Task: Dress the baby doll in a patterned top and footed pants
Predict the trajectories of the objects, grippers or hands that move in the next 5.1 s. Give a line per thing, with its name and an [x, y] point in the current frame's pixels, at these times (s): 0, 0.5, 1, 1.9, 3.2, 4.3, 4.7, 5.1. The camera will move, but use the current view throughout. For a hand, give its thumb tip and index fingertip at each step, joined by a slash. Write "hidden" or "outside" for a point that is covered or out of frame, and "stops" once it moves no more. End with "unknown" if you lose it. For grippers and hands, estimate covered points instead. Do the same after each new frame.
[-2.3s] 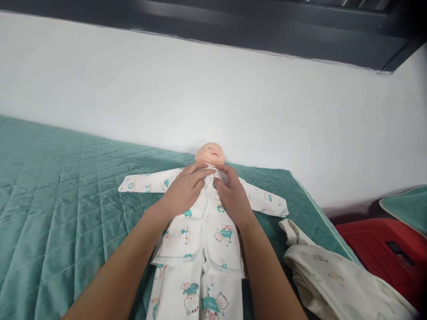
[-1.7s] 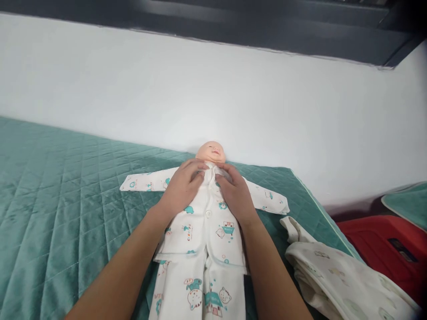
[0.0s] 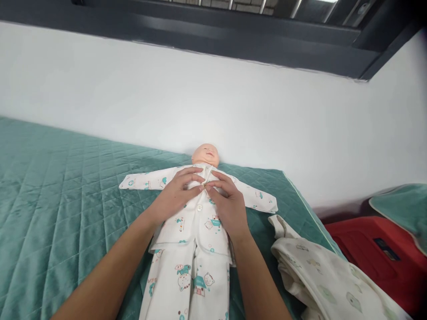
white patterned baby top: [199, 211] [199, 209] [201, 211] [195, 212] [197, 210] [197, 208] [157, 223] [158, 204]
left hand: [203, 186]/[206, 184] [202, 188]/[203, 187] [206, 184]/[209, 186] [195, 213]/[200, 209] [198, 212]/[199, 210] [190, 199]/[184, 199] [171, 183]/[166, 182] [147, 176]/[148, 176]
right hand: [209, 186]/[206, 186] [210, 185]/[209, 184] [232, 175]/[233, 185] [204, 209]/[208, 201] [205, 210]/[203, 209] [227, 201]/[229, 205] [229, 194]/[234, 187] [249, 192]/[250, 188]

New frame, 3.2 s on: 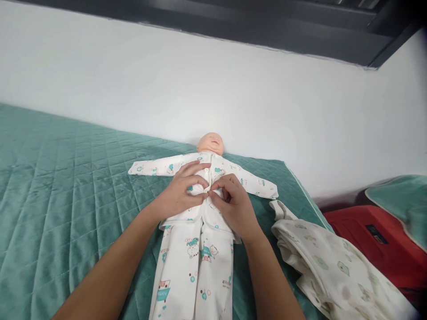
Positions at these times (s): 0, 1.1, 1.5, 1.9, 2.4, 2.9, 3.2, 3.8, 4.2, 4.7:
baby doll: [210, 150] [210, 150] [210, 150] [210, 150] [210, 150] [210, 150] [205, 175] [207, 176] [217, 178] [209, 180]
white patterned baby top: [206, 192] [206, 189] [167, 205] [167, 189] [167, 197] [165, 190] [166, 192] [168, 192] [175, 192] [170, 195]
left hand: [206, 193]/[207, 192] [200, 180]/[194, 181] [179, 169]/[174, 168] [156, 162]/[157, 162] [178, 161]/[180, 155] [163, 160]/[166, 154] [164, 158]/[166, 155] [160, 159]/[166, 151] [153, 168]/[164, 159] [156, 168]/[159, 153]
right hand: [213, 192]/[212, 191] [235, 184]/[236, 187] [235, 179]/[239, 174] [254, 179]/[254, 175] [233, 168]/[227, 161] [241, 163]/[235, 154] [178, 163]/[173, 157] [172, 165]/[168, 156] [186, 157]/[183, 154] [171, 166]/[171, 158]

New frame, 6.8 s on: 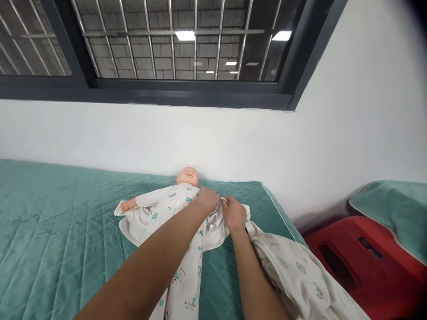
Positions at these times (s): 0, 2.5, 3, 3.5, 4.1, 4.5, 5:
baby doll: [179, 197] [160, 218] stops
white patterned baby pants: [187, 271] [187, 271] [187, 271] [187, 271] [174, 257] [170, 263] [171, 274]
left hand: [213, 204]/[216, 200] outside [164, 262]/[166, 237] [122, 250]/[133, 232] [170, 199]/[171, 191] [166, 199]/[166, 202] [147, 217]/[144, 228]

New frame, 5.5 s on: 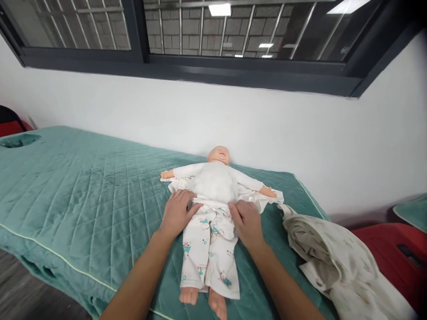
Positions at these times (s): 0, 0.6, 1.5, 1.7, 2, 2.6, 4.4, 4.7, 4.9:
white patterned baby pants: [210, 246] [212, 229] [207, 240] [208, 241] [209, 242] [210, 241] outside outside hidden
left hand: [200, 203]/[196, 199] [206, 188]/[206, 185] [201, 219]/[200, 205] [201, 220]/[198, 212] [198, 241]/[194, 233] [204, 310]/[198, 230] unknown
right hand: [229, 203]/[234, 216] [226, 208]/[232, 198] [220, 237]/[225, 239] [221, 232]/[225, 232] [224, 233]/[226, 228] [221, 234]/[223, 230] unknown

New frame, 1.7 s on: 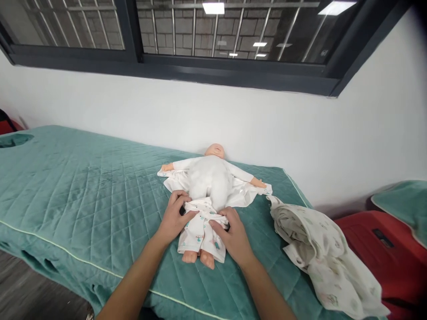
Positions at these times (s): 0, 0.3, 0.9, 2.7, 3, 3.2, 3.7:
white patterned baby pants: [202, 230] [203, 232] [204, 231] [204, 296] [209, 313] hidden hidden
left hand: [194, 210]/[192, 203] [192, 228]/[188, 222] [197, 285]/[191, 218] unknown

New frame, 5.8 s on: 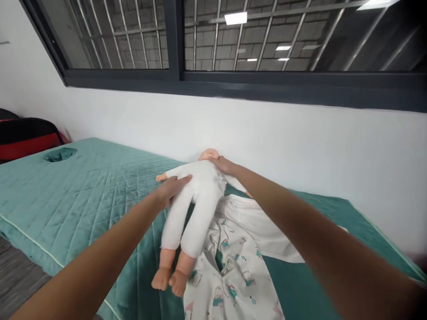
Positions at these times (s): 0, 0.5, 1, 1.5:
baby doll: [202, 187] [174, 182] [174, 187] [174, 187]
white patterned baby top: [264, 227] [264, 227] [289, 245] [307, 275]
white patterned baby pants: [230, 274] [230, 274] [230, 274] [228, 296]
left hand: [194, 175]/[188, 178] [162, 180]/[156, 180] [191, 268]/[207, 246] [220, 283]/[239, 261]
right hand: [208, 155]/[210, 161] [202, 164]/[206, 173] [254, 213]/[256, 210] outside/[231, 315]

